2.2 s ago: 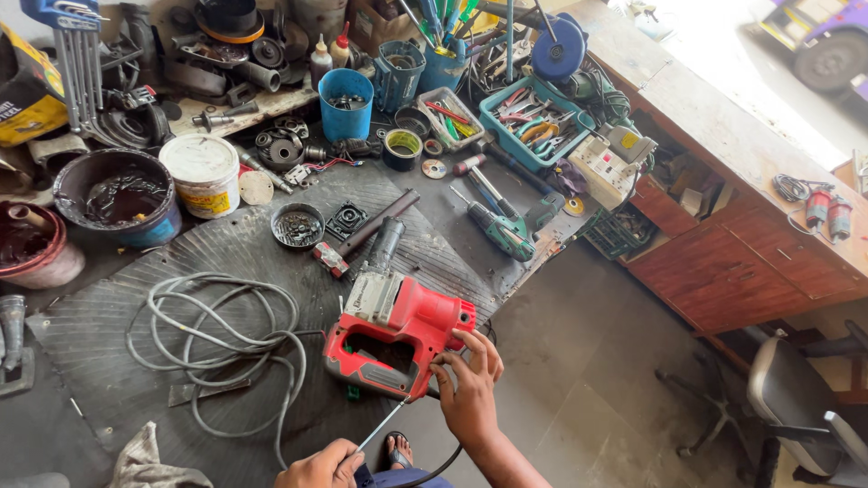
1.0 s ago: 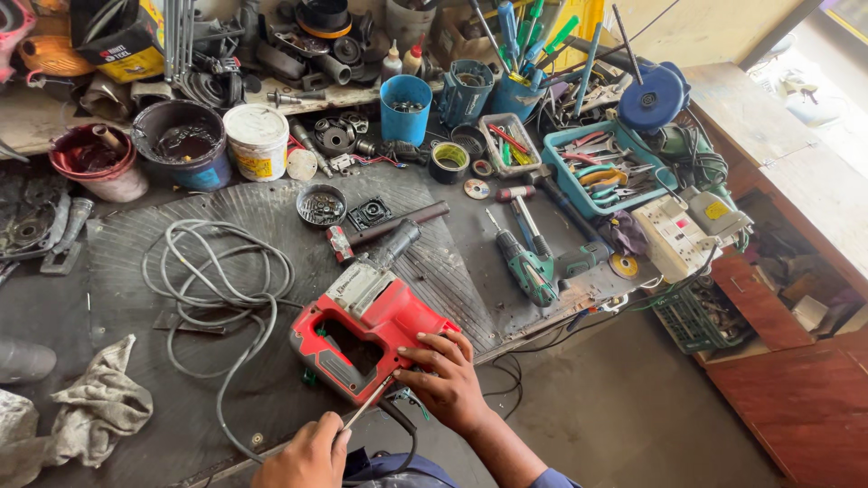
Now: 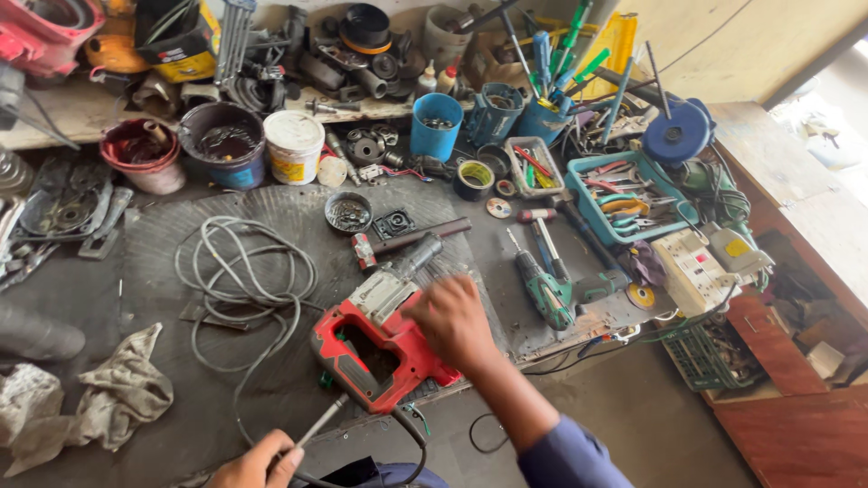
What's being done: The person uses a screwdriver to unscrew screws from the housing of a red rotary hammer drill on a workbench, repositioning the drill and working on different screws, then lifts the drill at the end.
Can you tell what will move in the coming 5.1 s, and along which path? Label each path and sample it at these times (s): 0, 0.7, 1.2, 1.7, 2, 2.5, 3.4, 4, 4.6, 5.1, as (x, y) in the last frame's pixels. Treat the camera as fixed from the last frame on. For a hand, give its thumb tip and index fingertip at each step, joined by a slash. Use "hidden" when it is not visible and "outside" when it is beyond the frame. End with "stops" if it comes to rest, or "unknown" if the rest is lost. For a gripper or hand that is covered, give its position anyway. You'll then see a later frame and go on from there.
long red-handled screwdriver: (306, 436) (200, 445) (295, 421) (318, 480) (234, 400) (196, 353) stops
left hand: (303, 446)/(296, 441) (206, 445)/(238, 433) (283, 470)/(275, 430) outside/(302, 485) (221, 459)/(211, 426) (373, 439)/(370, 378) (395, 437)/(380, 390) (376, 417)/(375, 392) (374, 429)/(377, 393) (429, 414)/(390, 391)
right hand: (416, 321)/(406, 314) (368, 321)/(410, 268) (371, 348)/(418, 271) (413, 297)/(427, 275) (405, 304)/(433, 281) (386, 301)/(430, 308) (400, 296)/(430, 315) (367, 331)/(418, 282) (407, 295)/(429, 286) (431, 350)/(444, 311)

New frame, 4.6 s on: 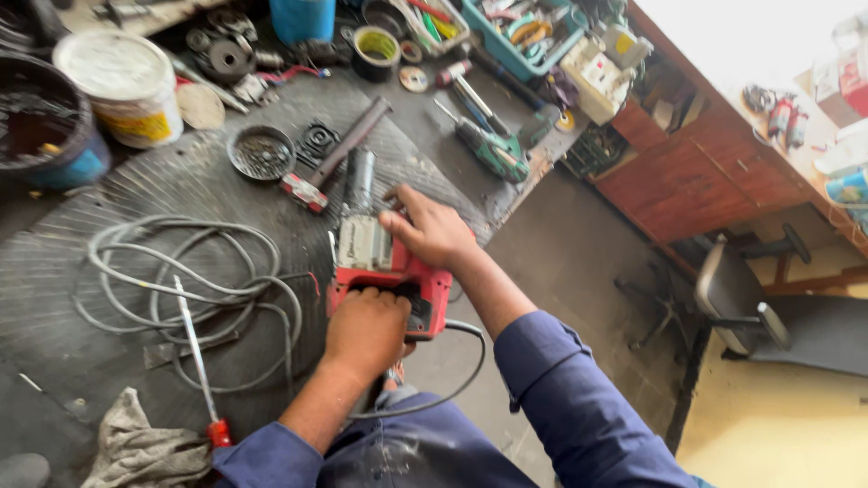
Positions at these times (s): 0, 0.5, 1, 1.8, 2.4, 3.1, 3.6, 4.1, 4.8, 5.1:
red rotary hammer drill: (387, 266) (389, 260) (388, 257) (386, 265) (388, 266) (386, 269) (379, 256) (374, 247) stops
long red-handled screwdriver: (201, 373) (201, 373) (201, 373) (201, 373) (201, 373) (201, 373) (205, 391) (174, 389) (390, 325) (429, 324)
small green-handled screwdriver: hidden hidden hidden hidden (292, 330) (292, 350) (307, 344) stops
left hand: (411, 346)/(398, 318) (455, 311)/(410, 310) (441, 304)/(418, 301) (321, 341)/(312, 331) (304, 349)/(277, 354) (307, 376)/(281, 345) (248, 413)/(210, 395) (202, 429)/(206, 370) (398, 339)/(380, 312) (427, 322)/(414, 297)
right hand: (385, 218)/(392, 197) (430, 257)/(419, 215) (424, 269)/(410, 220) (409, 288)/(398, 204) (408, 286)/(398, 212) (404, 294)/(423, 221) (382, 278)/(421, 216) (411, 315)/(428, 231) (429, 312)/(409, 227) (430, 311)/(404, 231)

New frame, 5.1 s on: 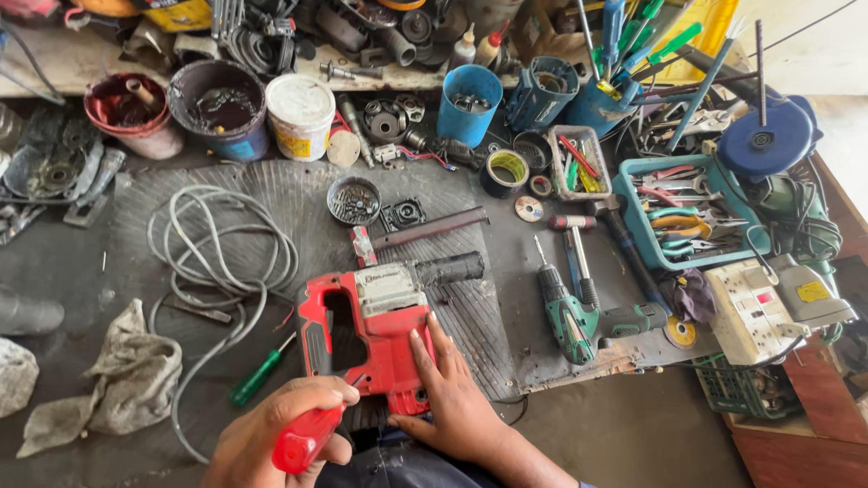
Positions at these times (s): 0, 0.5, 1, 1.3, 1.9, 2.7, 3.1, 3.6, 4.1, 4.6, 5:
red rotary hammer drill: (382, 325) (383, 323) (384, 328) (384, 328) (384, 328) (376, 316) (364, 322) (362, 318) (369, 326) (358, 327) (345, 325)
long red-handled screwdriver: (315, 428) (286, 358) (383, 388) hidden hidden hidden hidden hidden hidden hidden hidden
left hand: (341, 428)/(330, 391) (306, 366)/(299, 345) (377, 407)/(385, 373) (365, 403)/(364, 389) (371, 401)/(368, 382) (360, 388)/(357, 375) (357, 389)/(356, 384) (363, 392)/(359, 375) (365, 396)/(359, 369) (366, 397)/(363, 365) (356, 404)/(363, 363)
right hand: (392, 423)/(418, 330) (392, 423)/(419, 330) (433, 408)/(428, 313) (382, 436)/(366, 452) (343, 425)/(333, 401) (361, 409)/(332, 414) (374, 420)/(350, 423) (396, 388)/(373, 399) (365, 395)/(361, 403) (337, 462)/(370, 455) (323, 483)/(339, 478)

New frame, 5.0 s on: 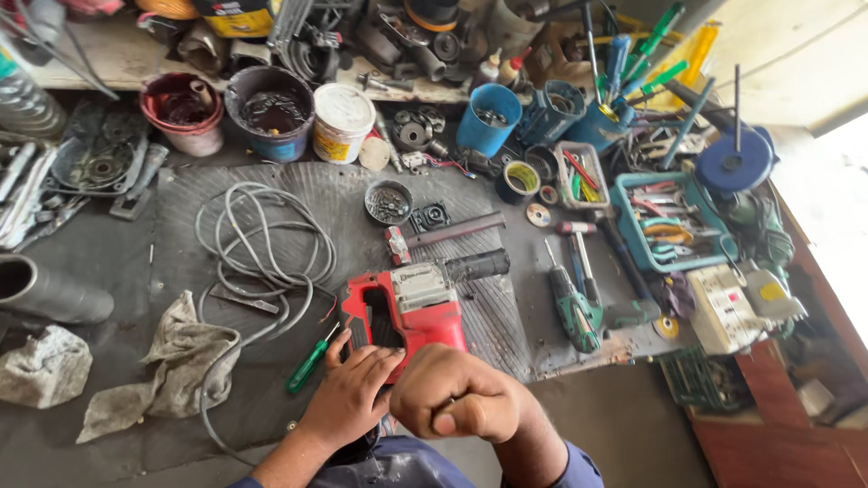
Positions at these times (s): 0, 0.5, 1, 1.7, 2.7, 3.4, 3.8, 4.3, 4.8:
left hand: (392, 390)/(401, 352) (400, 387)/(404, 354) (396, 383)/(357, 320) (395, 382)/(345, 308) (375, 374)/(344, 307) (377, 374)/(348, 311) (377, 370)/(342, 306) (377, 372)/(345, 307) (379, 373)/(348, 311)
right hand: (431, 437)/(431, 438) (449, 359)/(428, 372) (507, 348)/(478, 359) (526, 338)/(489, 343) (473, 333)/(456, 338) (489, 329)/(467, 350) (496, 322)/(463, 347) (477, 345)/(457, 371) (481, 313)/(460, 344)

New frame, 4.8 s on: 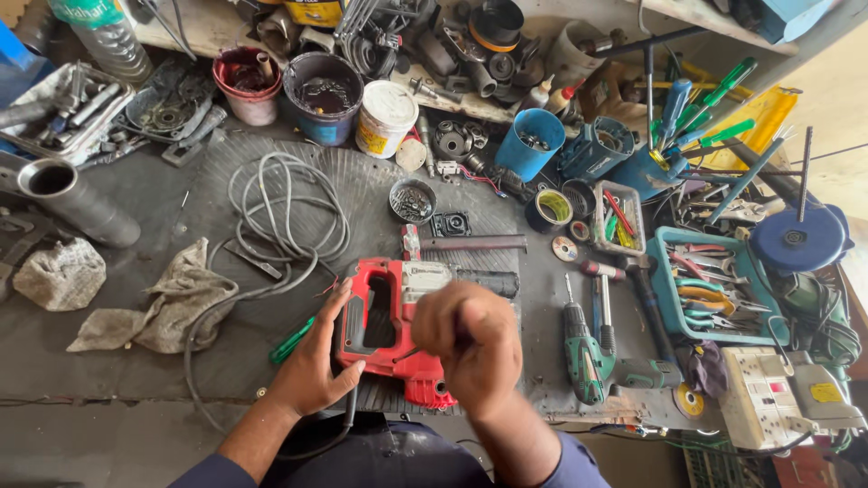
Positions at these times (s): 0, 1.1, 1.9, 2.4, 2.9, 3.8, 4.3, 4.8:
red rotary hammer drill: (400, 314) (424, 291) stops
long red-handled screwdriver: hidden hidden hidden hidden hidden (432, 333) (415, 345) (437, 353)
left hand: (361, 364)/(344, 292) (421, 358)/(468, 307) (444, 363)/(477, 302) (450, 376)/(480, 333) (428, 365)/(465, 324) (460, 348)/(472, 302) (456, 351)/(466, 295) (446, 372)/(477, 311)
right hand: (459, 300)/(434, 333) (402, 376)/(392, 330) (371, 367)/(384, 322) (381, 370)/(380, 342) (382, 367)/(384, 333) (385, 365)/(399, 313) (398, 356)/(409, 322) (412, 359)/(411, 338)

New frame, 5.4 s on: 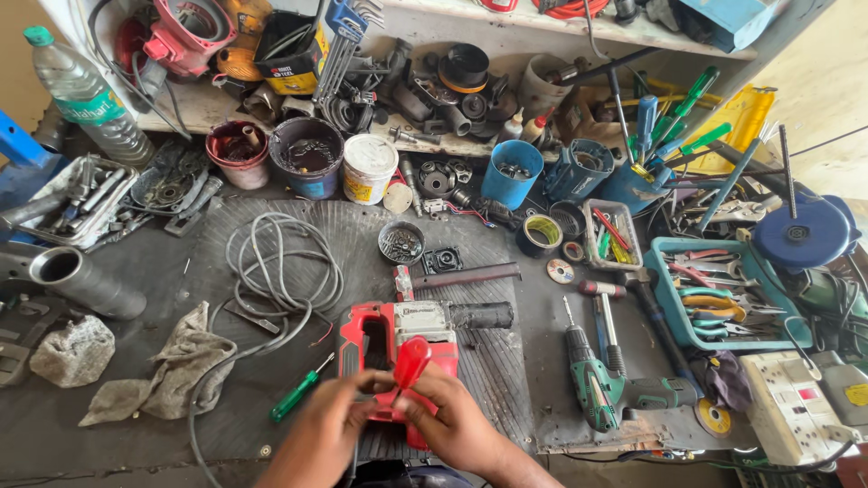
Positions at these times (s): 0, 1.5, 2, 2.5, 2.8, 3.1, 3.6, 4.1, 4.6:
long red-handled screwdriver: (410, 369) (502, 344) (507, 338) (452, 365) (390, 367) (383, 380) (372, 383) (355, 382) (301, 425)
left hand: (380, 406)/(382, 376) (394, 414)/(381, 403) (394, 258)/(386, 246) (367, 403)/(379, 385) (344, 400)/(352, 385) (346, 393)/(354, 383) (349, 401)/(355, 389) (349, 392)/(347, 390) (335, 423)/(333, 412)
right hand: (399, 411)/(388, 387) (459, 374)/(458, 357) (473, 367)/(471, 350) (418, 395)/(418, 376) (366, 384)/(367, 372) (359, 390)/(359, 379) (319, 409)/(349, 359) (289, 406)/(343, 348) (249, 433)/(276, 408)

